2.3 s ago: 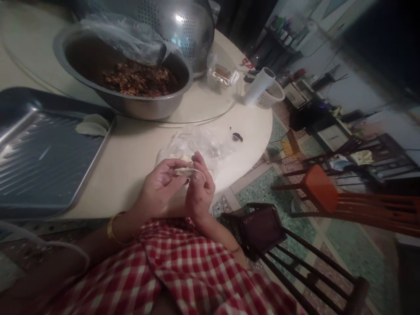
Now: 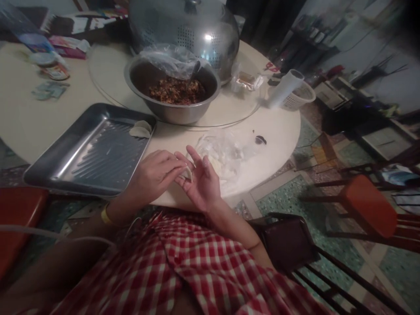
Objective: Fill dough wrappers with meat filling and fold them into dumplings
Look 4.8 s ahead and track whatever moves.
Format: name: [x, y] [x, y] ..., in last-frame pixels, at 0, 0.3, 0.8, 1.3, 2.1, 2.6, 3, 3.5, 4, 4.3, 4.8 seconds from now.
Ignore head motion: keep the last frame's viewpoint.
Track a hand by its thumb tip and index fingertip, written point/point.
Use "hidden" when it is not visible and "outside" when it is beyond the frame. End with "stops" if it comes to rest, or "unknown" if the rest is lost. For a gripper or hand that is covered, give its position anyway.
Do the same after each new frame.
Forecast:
folded dumpling: [186, 173] [187, 174] [186, 164] [189, 162] [187, 164] [171, 171] [127, 144] [141, 143] stops
left hand: [181, 169]/[187, 168] [184, 171]/[191, 172] [175, 163]/[172, 164] [177, 164]/[173, 167] [177, 159]/[175, 164] [165, 172]/[176, 169] [117, 145]/[124, 143] [139, 141]/[142, 145] [131, 143]/[129, 145] [130, 142]/[128, 147] [140, 142]/[140, 146]
right hand: [202, 155]/[188, 148] [200, 155]/[187, 148] [208, 151]/[194, 144] [210, 151]/[198, 143] [207, 152]/[196, 144] [184, 151]/[172, 145] [199, 141]/[187, 136] [210, 137]/[197, 130] [213, 139]/[200, 133] stops

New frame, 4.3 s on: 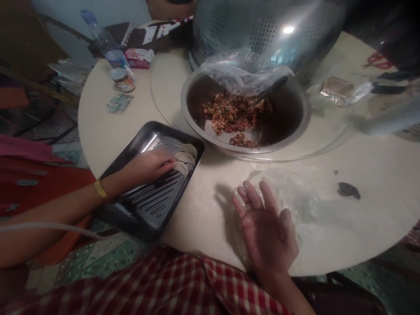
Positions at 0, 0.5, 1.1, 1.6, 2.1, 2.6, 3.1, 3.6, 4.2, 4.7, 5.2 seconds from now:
round dough wrapper: hidden hidden [256, 215] [256, 215] [256, 215] [256, 215] [255, 213] [256, 215] [257, 216] [257, 219] [268, 252]
left hand: [175, 165]/[172, 167] [185, 168]/[184, 169] [213, 238]/[217, 237] [246, 215]/[256, 215] [258, 210]/[254, 201] [261, 209]/[261, 204] [260, 204]/[259, 200] [267, 210]/[265, 202] [265, 210]/[262, 207] [259, 219]/[265, 208] [257, 209]/[262, 212]
right hand: [288, 207]/[264, 186] [288, 207]/[264, 186] [338, 251]/[320, 214] [336, 275]/[344, 254] [311, 254]/[307, 239] [298, 239]/[295, 229] [273, 216]/[273, 202] [273, 216]/[273, 202] [271, 216]/[270, 203] [267, 222]/[260, 221] [287, 262]/[279, 244]

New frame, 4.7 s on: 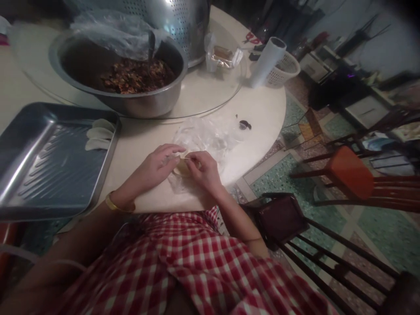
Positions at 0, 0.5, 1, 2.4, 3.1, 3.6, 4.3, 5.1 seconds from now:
round dough wrapper: [183, 164] [171, 166] [170, 151] [164, 165] [146, 113] [149, 142] [153, 144] [151, 147]
metal spoon: [151, 46] [151, 46] [151, 46] [151, 46] [151, 46] [151, 46] [150, 50] [125, 59]
left hand: [179, 159]/[185, 152] [154, 139]/[167, 145] [142, 137]/[172, 131] [142, 134]/[175, 132] [142, 137]/[160, 133] [125, 126]/[155, 121] [141, 136]/[151, 129] [126, 129]/[147, 130]
right hand: [187, 159]/[184, 162] [169, 156]/[177, 157] [159, 134]/[175, 137] [155, 151]/[154, 146] [150, 116]/[155, 118] [171, 147]/[158, 144] [157, 56]/[155, 47] [122, 50]/[125, 58]

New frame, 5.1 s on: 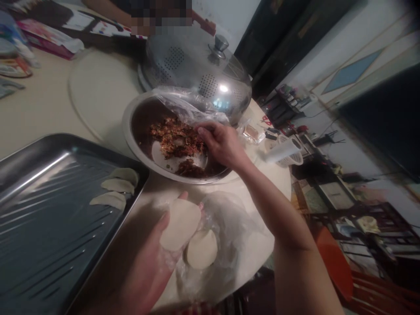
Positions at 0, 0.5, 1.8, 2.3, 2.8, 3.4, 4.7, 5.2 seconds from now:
round dough wrapper: [180, 224] [180, 223] [176, 219] [176, 218] [176, 214] [181, 217] [179, 218] [187, 224]
metal spoon: [194, 133] [176, 143] [206, 248] [215, 241] [221, 244] [216, 218] [238, 223] [226, 213]
left hand: [170, 209]/[179, 196] [171, 208]/[179, 198] [159, 203]/[182, 197] [158, 201]/[181, 196] [156, 200]/[179, 190] [162, 202]/[183, 194] [162, 201]/[185, 192] [173, 205]/[201, 203]
right hand: [198, 129]/[193, 131] [182, 133]/[178, 143] [235, 242]/[219, 241] [261, 240]/[245, 239] [265, 238]/[252, 240] [236, 204]/[228, 209] [274, 218]/[265, 215] [249, 195]/[243, 199]

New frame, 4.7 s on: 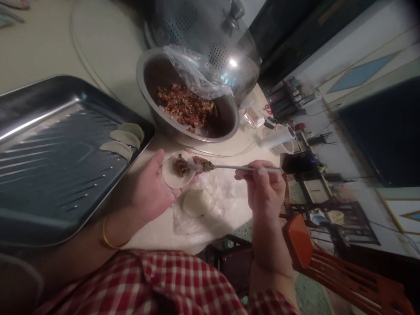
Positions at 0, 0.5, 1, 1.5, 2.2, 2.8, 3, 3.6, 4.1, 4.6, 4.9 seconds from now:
round dough wrapper: [178, 170] [185, 175] [184, 174] [183, 172] [181, 170] [185, 172] [194, 188] [205, 203] [203, 204] [204, 206] [201, 201]
metal spoon: [230, 167] [221, 159] [228, 158] [232, 156] [216, 104] [214, 100] stops
left hand: [165, 153]/[186, 149] [174, 158]/[199, 160] [174, 157]/[195, 156] [170, 155]/[193, 155] [171, 158]/[193, 156] [174, 157]/[196, 160] [190, 168]/[206, 171] [197, 180]/[219, 184] [194, 179]/[215, 179] [192, 179]/[221, 184] [191, 177]/[216, 178]
right hand: [259, 165]/[252, 166] [242, 145]/[236, 154] [254, 144]/[246, 154] [259, 145]/[250, 152] [222, 98]/[217, 99] [286, 150]/[275, 143] [273, 193]/[265, 186] [278, 200]/[263, 184] [214, 226]/[217, 194] [191, 266]/[194, 229] [255, 207]/[249, 188]

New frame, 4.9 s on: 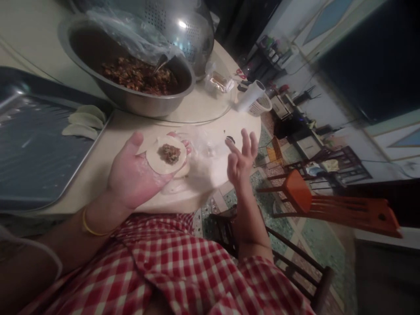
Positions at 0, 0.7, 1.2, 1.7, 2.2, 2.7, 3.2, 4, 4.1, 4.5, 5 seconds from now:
round dough wrapper: [167, 155] [171, 153] [174, 158] [175, 167] [183, 170] [184, 172] [176, 167] [171, 162] [170, 160] [175, 166] [174, 171]
left hand: [145, 131]/[177, 133] [150, 131]/[177, 133] [152, 137]/[182, 136] [158, 142]/[190, 145] [166, 143]/[184, 146] [171, 144]/[189, 150] [158, 142]/[184, 148] [156, 141]/[182, 145] [156, 142]/[181, 145] [161, 145]/[188, 146] [173, 157]/[189, 152]
right hand: [225, 154]/[220, 143] [234, 157]/[222, 144] [170, 203]/[165, 175] [169, 178]/[162, 163] [194, 154]/[176, 155] [196, 129]/[192, 153] [193, 159]/[179, 147] [200, 174]/[195, 157] [191, 182]/[186, 173] [186, 182]/[175, 182] [182, 184]/[171, 189]

